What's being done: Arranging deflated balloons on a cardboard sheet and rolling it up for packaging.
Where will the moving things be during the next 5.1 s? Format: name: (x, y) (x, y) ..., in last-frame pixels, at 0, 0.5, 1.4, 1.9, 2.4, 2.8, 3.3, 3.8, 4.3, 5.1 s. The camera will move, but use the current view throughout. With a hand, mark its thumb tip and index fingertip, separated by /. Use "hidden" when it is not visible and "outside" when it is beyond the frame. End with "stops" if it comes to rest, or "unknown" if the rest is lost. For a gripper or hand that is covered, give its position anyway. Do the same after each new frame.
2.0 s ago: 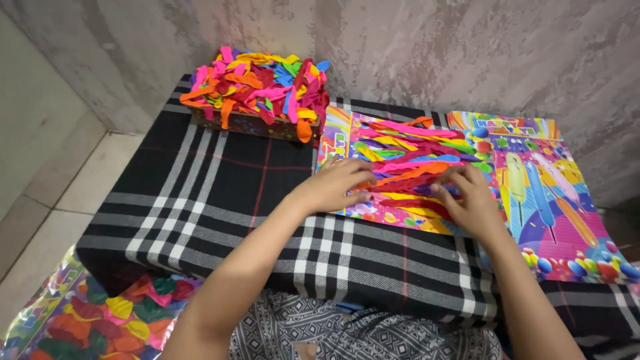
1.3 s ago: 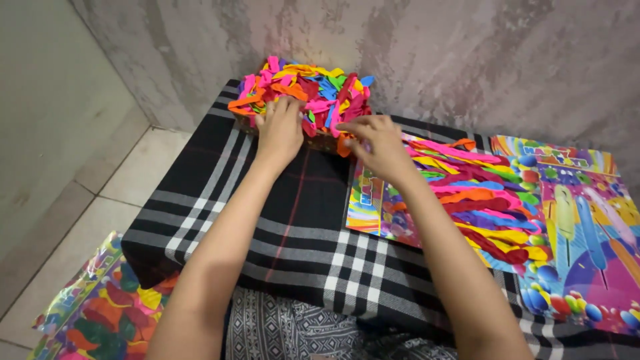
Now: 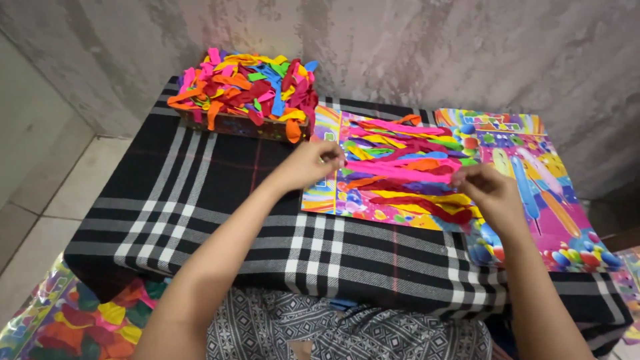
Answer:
long pink balloon: (398, 173) (398, 197) (365, 180) (369, 184) (368, 181) (365, 183) (366, 185) hidden hidden hidden
left hand: (338, 165)/(342, 163) (346, 189)/(346, 185) (357, 181)/(357, 173) (358, 189)/(362, 173) (356, 188)/(360, 168) (356, 189)/(360, 167) (356, 187)/(357, 165) (349, 226)/(357, 191) (346, 203)/(344, 199) (351, 195)/(347, 191)
right hand: (460, 186)/(458, 178) (457, 208)/(450, 203) (365, 182)/(362, 176) (378, 190)/(374, 186) (374, 193)/(368, 174) (371, 191)/(369, 183) (368, 189)/(368, 182) (374, 195)/(374, 189) (369, 198)/(369, 193) (370, 198)/(369, 189)

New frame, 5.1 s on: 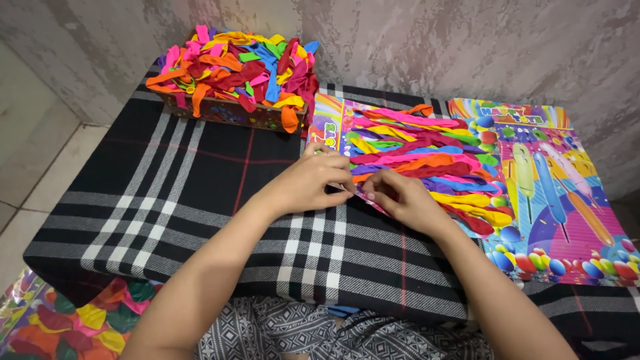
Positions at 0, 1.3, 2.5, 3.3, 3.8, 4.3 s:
colorful cardboard sheet with attached balloons: (407, 165) (407, 165) (409, 164) (415, 151) stops
left hand: (348, 197)/(344, 193) (349, 195)/(351, 192) (351, 184)/(353, 180) (342, 153)/(338, 147) (364, 165)/(365, 154) (362, 166)/(360, 164)
right hand: (370, 200)/(370, 189) (372, 201)/(369, 196) (386, 187)/(374, 185) (397, 160)/(393, 152) (392, 162)/(386, 142) (386, 166)/(382, 144)

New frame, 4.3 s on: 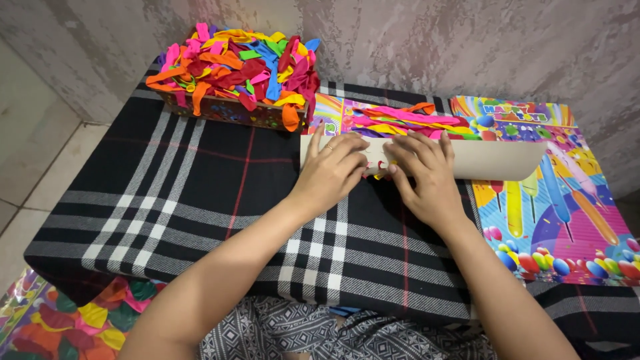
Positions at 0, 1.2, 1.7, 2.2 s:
colorful cardboard sheet with attached balloons: (415, 150) (403, 162) stops
left hand: (365, 165)/(362, 162) (353, 213)/(360, 170) (350, 216)/(359, 174) (337, 218)/(340, 205)
right hand: (389, 165)/(385, 143) (386, 199)/(380, 189) (391, 208)/(385, 194) (377, 211)/(366, 200)

